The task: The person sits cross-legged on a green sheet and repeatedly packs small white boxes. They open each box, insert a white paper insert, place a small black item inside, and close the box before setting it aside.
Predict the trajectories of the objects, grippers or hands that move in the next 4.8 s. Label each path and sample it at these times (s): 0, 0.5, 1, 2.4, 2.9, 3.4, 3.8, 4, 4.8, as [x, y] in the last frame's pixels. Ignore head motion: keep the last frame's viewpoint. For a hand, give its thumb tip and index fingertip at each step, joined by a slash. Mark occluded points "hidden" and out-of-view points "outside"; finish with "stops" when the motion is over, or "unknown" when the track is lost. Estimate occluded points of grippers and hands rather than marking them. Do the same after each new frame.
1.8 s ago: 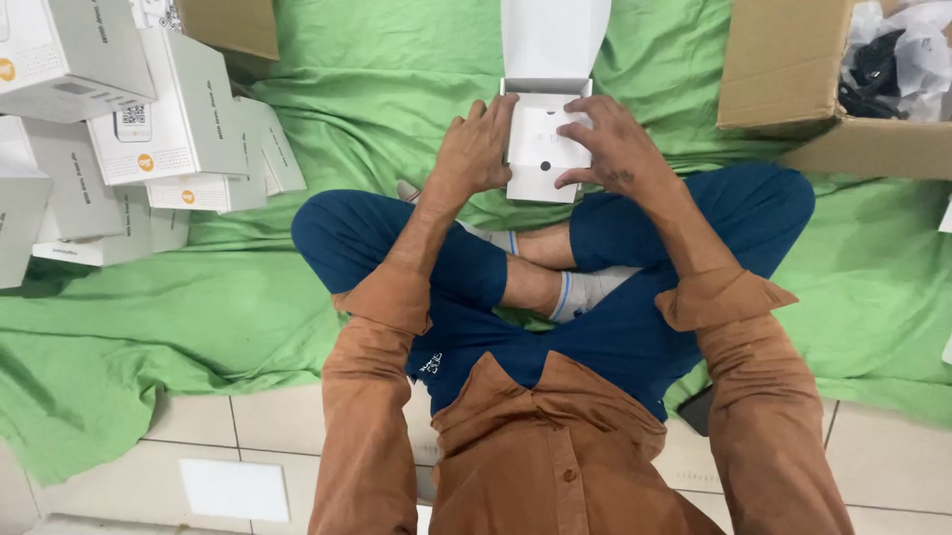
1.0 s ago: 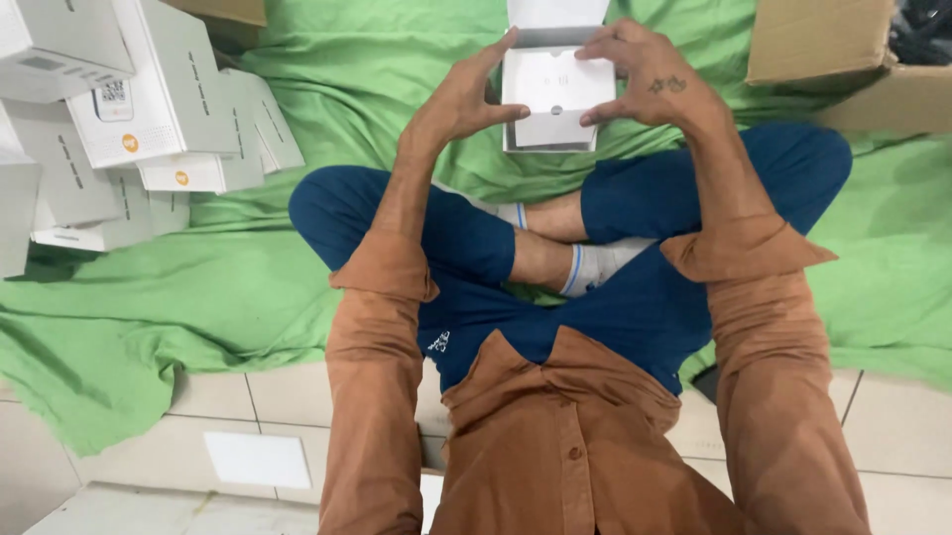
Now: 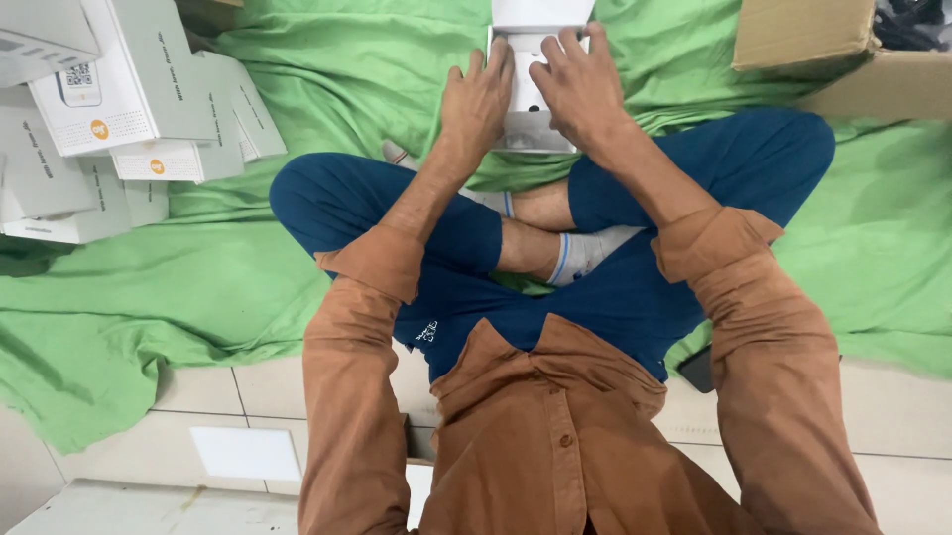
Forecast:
white product box with QR picture: [535, 89] [520, 76] [520, 81] [522, 88] [522, 89] [512, 76] [512, 78] [511, 83] [491, 87]
white cardboard insert: [533, 89] [536, 68] [539, 74] [522, 78] [522, 83] hidden hidden hidden hidden
left hand: [492, 121]/[505, 56] [531, 127]/[551, 28] [524, 118]/[543, 15] [509, 133]/[460, 39] [478, 7]/outside [474, 71]/[459, 36] [479, 85]/[463, 20] [448, 102]/[464, 31] [465, 98]/[446, 65]
right hand: [558, 129]/[540, 76] [564, 101]/[573, 22] [556, 99]/[553, 20] [555, 105]/[597, 8] outside [541, 95]/[547, 8] [554, 86]/[549, 20] [555, 93]/[545, 24] [501, 179]/[517, 85]

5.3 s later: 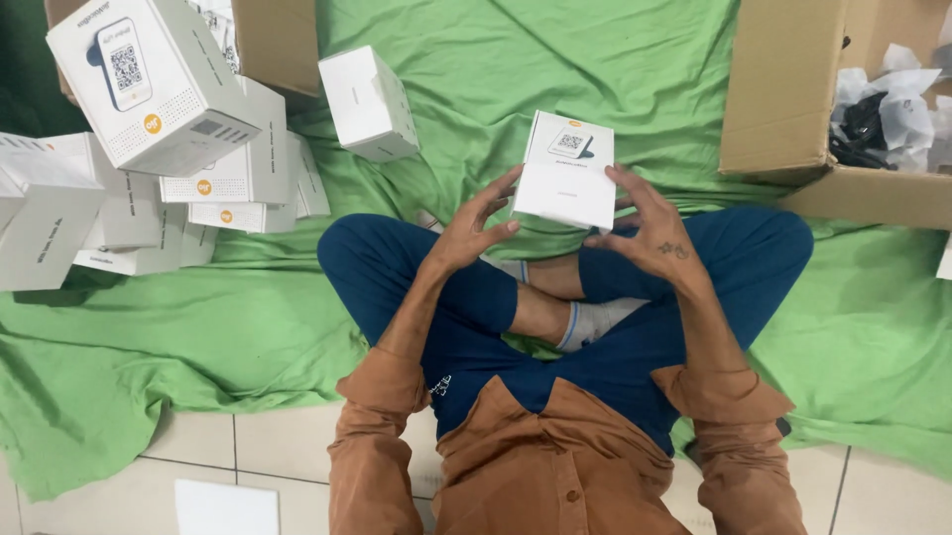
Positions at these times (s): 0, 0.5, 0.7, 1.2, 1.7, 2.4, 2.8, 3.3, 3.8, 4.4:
white product box with QR picture: [568, 169] [562, 146] [568, 137] [572, 130] [571, 143] [602, 173] outside hidden hidden hidden
white product box with QR picture: [367, 104] [367, 104] [367, 104] [367, 104] [367, 104] [367, 104] [367, 104] [367, 104] [324, 114] [579, 175]
left hand: [522, 224]/[519, 166] [516, 165]/[522, 105] [530, 153]/[534, 97] [518, 108]/[541, 84] [534, 166]/[533, 100] [588, 185]/[569, 111] [948, 325]/outside [889, 316]/outside [318, 95]/[252, 82] [528, 159]/[534, 145]
right hand: [590, 246]/[605, 167] [587, 194]/[603, 119] [587, 177]/[602, 106] [599, 164]/[603, 91] [592, 177]/[593, 107] [610, 217]/[650, 141] [950, 330]/outside outside [370, 167]/[396, 100] [648, 176]/[619, 157]

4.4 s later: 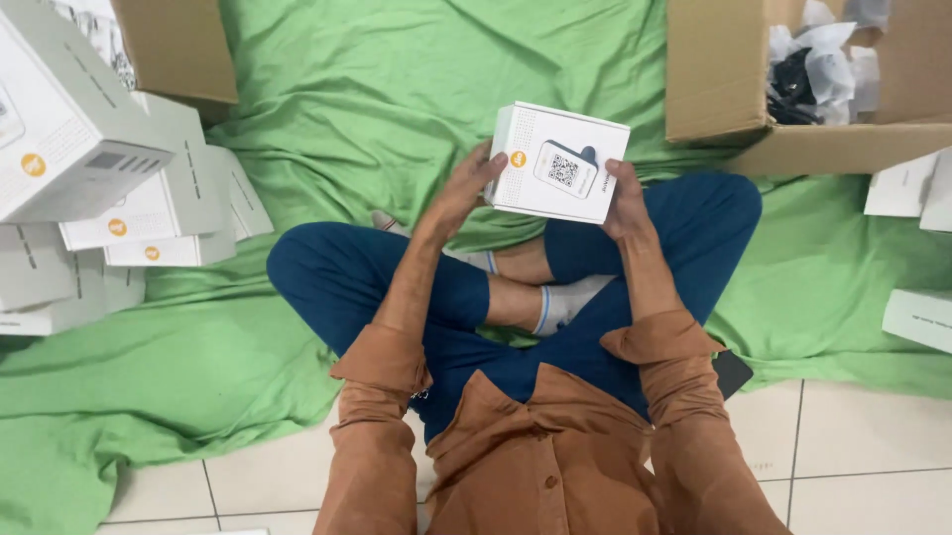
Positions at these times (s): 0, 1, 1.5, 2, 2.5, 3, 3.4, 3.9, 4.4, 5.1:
white product box with QR picture: [558, 163] [541, 157] [561, 148] [549, 150] [543, 163] [545, 185] stops
white cardboard insert: hidden hidden hidden [544, 146] [540, 177] [548, 210] stops
black cable in translucent wrap: hidden hidden hidden hidden hidden [548, 176] [539, 175] [536, 181] [539, 184] [730, 118]
left hand: [502, 157]/[505, 144] [506, 129]/[488, 99] [535, 197]/[527, 126] [475, 114]/[457, 102] [523, 176]/[527, 148] [535, 169]/[535, 161] [527, 180]/[522, 185] [522, 184]/[518, 187] [538, 180]/[554, 161] [692, 127]/[733, 90]
right hand: [612, 160]/[583, 146] [602, 187]/[598, 180] [580, 144]/[559, 121] [550, 190]/[541, 148] [556, 200]/[535, 150] [549, 197]/[561, 195] [554, 189]/[551, 175] [554, 188]/[559, 180] [551, 171]/[551, 172] [708, 135]/[750, 103]

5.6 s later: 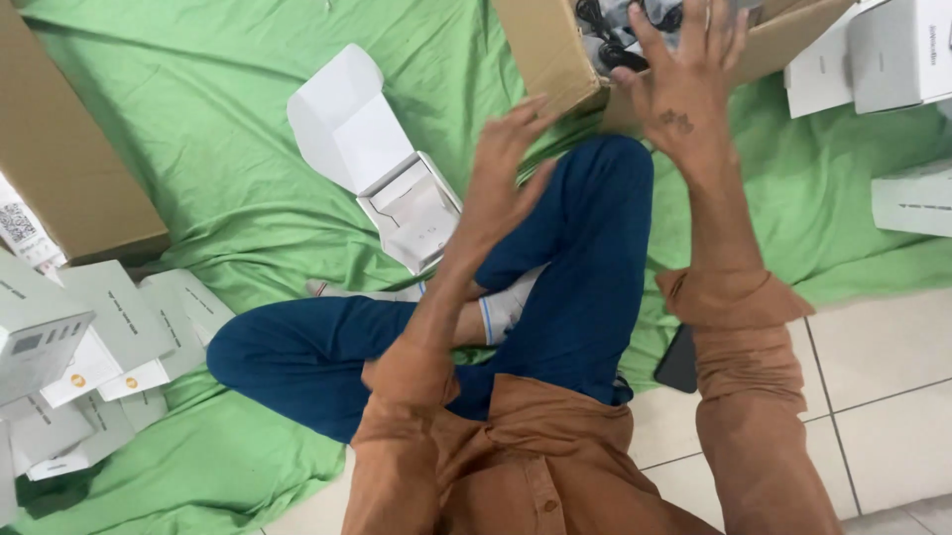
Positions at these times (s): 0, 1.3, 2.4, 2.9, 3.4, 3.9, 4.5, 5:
white product box with QR picture: [415, 213] [383, 221] [390, 234] [384, 225] [406, 238] [403, 225] [362, 220] [355, 215]
white cardboard insert: [421, 220] [389, 228] hidden hidden hidden hidden hidden hidden
left hand: [553, 164]/[552, 116] [286, 185]/[288, 174] [364, 240]/[349, 226] [361, 231]/[328, 195] [364, 249]/[331, 209] [360, 272]/[346, 243] [308, 253]/[292, 211] [282, 233]/[279, 195]
right hand: [623, 74]/[638, 17] [363, 162]/[389, 133] [423, 243]/[389, 189] [420, 226]/[390, 181] [433, 245]/[408, 213] [421, 264]/[416, 204] [393, 228]/[366, 184] [368, 201]/[362, 167]

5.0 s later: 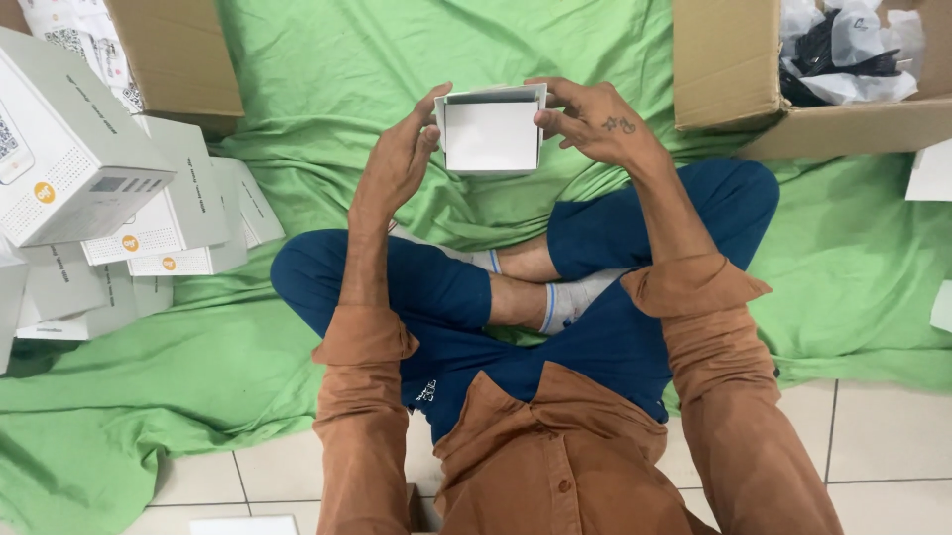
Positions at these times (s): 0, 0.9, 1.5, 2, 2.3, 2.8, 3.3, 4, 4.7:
white product box with QR picture: [491, 131] [494, 142] [484, 151] outside outside hidden hidden hidden hidden
white product box with QR picture: [67, 146] [67, 146] [67, 146] [67, 146] [67, 146] [67, 146] [72, 184] [530, 192] [512, 165]
left hand: [438, 119]/[444, 78] [439, 128]/[446, 92] [450, 174]/[427, 130] outside outside [519, 219]/[489, 158] unknown
right hand: [531, 115]/[527, 79] [545, 113]/[534, 96] [521, 178]/[539, 106] outside outside [596, 177]/[651, 127] [78, 130]/[106, 112] [546, 138]/[557, 97] [551, 129]/[561, 93]

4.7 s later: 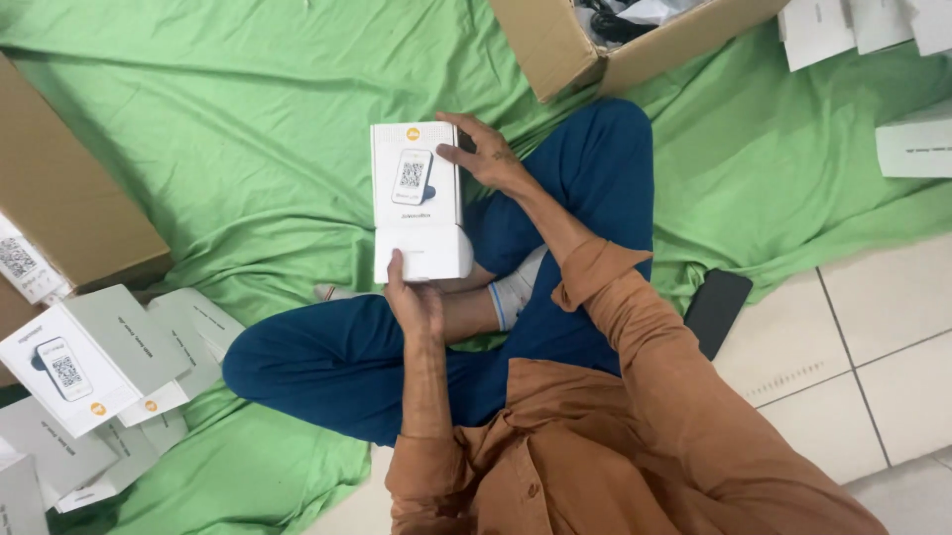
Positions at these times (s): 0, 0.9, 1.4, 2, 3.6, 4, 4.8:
white product box with QR picture: [418, 193] [409, 189] [407, 183] [403, 190] [429, 180] [434, 187] [440, 179]
white cardboard insert: hidden [418, 185] [416, 203] [415, 224] [432, 204] [440, 203] [434, 172]
black cable in translucent wrap: hidden hidden [388, 173] [378, 189] hidden hidden hidden
left hand: [393, 252]/[401, 236] [425, 223]/[397, 158] [405, 199]/[396, 190] [384, 203]/[378, 195] unknown
right hand: [439, 151]/[438, 118] [417, 149]/[408, 133] [407, 170]/[413, 166] [392, 202]/[394, 183] unknown

